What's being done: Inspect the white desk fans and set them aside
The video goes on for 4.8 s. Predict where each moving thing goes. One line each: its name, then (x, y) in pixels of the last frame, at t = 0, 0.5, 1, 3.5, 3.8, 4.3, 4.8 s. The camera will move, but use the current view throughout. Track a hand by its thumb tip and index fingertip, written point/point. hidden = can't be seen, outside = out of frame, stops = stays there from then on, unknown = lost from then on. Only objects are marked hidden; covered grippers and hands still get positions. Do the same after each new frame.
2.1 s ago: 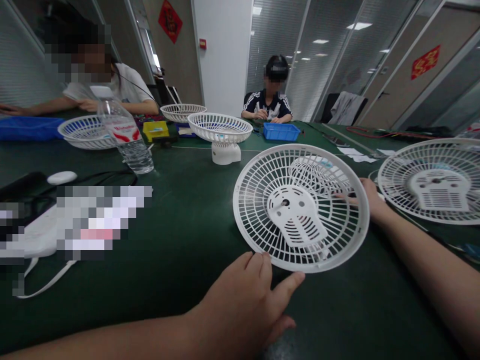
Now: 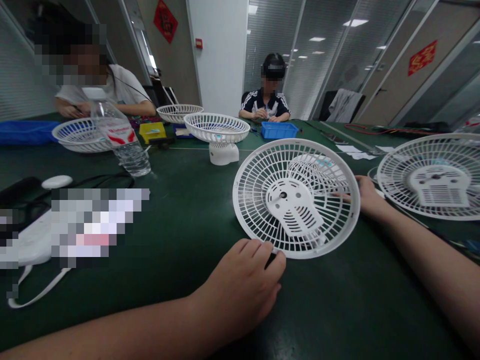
white spiral fan grille with blue center: (317, 175) (317, 175) (317, 175) hidden (303, 183) (296, 192) (296, 193)
left hand: (281, 288)/(285, 258) (282, 287)/(285, 255) (280, 283)/(278, 252) (287, 306)/(277, 246) (288, 305)/(276, 245) (288, 306)/(274, 247) (288, 306)/(274, 249)

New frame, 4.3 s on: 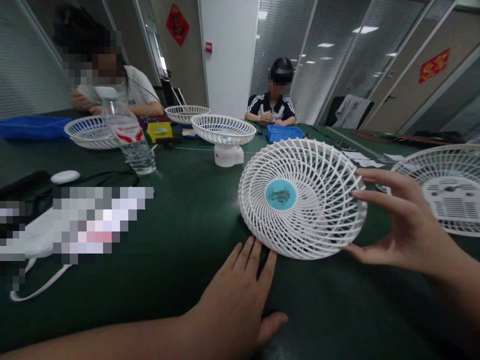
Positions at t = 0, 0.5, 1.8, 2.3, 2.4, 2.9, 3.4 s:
right hand: (343, 239)/(356, 191) (340, 243)/(353, 192) (335, 243)/(359, 194) (331, 242)/(361, 194) (337, 242)/(358, 190) (351, 229)/(366, 190) (382, 202)/(399, 167)

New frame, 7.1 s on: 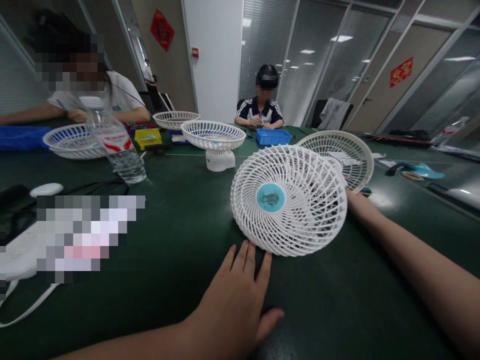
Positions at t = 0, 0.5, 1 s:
cream desk fan body with rear guard: (335, 163) (295, 149) (295, 144)
right hand: (339, 189)/(332, 185) (305, 186)/(302, 183) (316, 237)/(310, 219)

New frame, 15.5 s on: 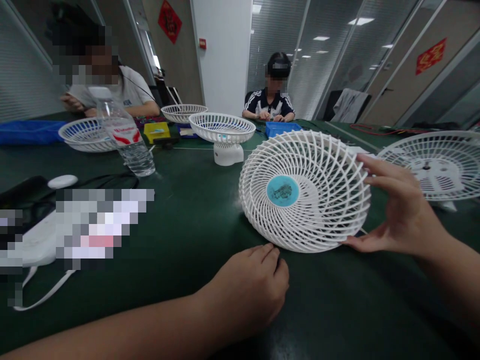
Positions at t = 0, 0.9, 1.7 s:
left hand: (287, 286)/(286, 263) (279, 275)/(276, 256) (251, 207)/(238, 189)
right hand: (342, 235)/(365, 175) (344, 241)/(365, 192) (340, 239)/(369, 196)

